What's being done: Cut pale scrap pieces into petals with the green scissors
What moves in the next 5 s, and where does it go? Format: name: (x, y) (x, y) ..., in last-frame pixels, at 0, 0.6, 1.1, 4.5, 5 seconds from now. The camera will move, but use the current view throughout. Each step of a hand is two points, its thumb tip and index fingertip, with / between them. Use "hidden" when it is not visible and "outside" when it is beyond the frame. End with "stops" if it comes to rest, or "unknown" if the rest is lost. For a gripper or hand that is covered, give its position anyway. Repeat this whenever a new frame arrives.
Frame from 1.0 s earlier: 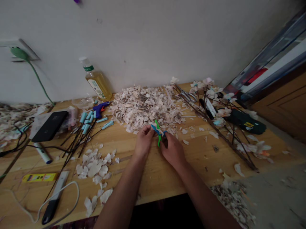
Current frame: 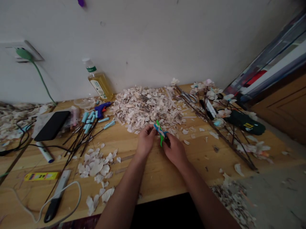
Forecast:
left hand: (158, 127)/(158, 129) (155, 128)/(157, 129) (152, 127)/(154, 127) (148, 131)/(150, 129) (145, 126)/(148, 132)

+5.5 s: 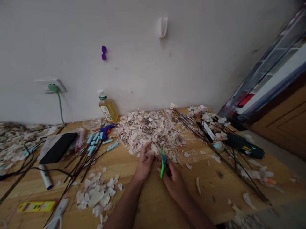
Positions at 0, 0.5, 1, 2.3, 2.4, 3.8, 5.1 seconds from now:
left hand: (155, 151)/(152, 146) (148, 149)/(146, 149) (149, 150)/(147, 149) (155, 153)/(155, 154) (155, 152)/(155, 153) (156, 153)/(154, 154) (154, 153)/(154, 152)

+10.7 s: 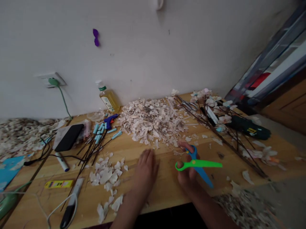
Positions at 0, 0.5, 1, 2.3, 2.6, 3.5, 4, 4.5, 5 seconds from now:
green and blue scissors: (195, 163) hidden hidden hidden hidden hidden (184, 204) (212, 168) (207, 168)
left hand: (152, 160)/(152, 149) (160, 154)/(158, 144) (173, 158)/(171, 144) (180, 143)/(182, 142) (181, 136)/(183, 135) (181, 139)/(182, 139) (158, 138)/(158, 135) (158, 138)/(158, 136) (162, 140)/(159, 138)

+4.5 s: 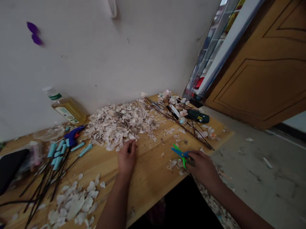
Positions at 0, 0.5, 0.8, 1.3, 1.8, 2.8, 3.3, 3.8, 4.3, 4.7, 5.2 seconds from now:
green and blue scissors: (183, 156) (179, 158) (176, 146) (147, 153) (143, 143) (138, 148) stops
pale scrap piece: (133, 140) (136, 142) (135, 142) (132, 142) (122, 142) (129, 143) (129, 140) stops
left hand: (135, 142)/(135, 141) (139, 144)/(136, 142) (136, 143)/(135, 141) (132, 143)/(134, 142) (127, 141)/(123, 140) (130, 143)/(128, 141) (129, 142)/(130, 141) (129, 142)/(130, 142) (131, 142)/(131, 141) stops
right hand: (188, 161)/(186, 157) (184, 162)/(181, 158) (177, 152)/(174, 148) (143, 161)/(146, 157) (142, 151)/(142, 147) (140, 156)/(140, 153) stops

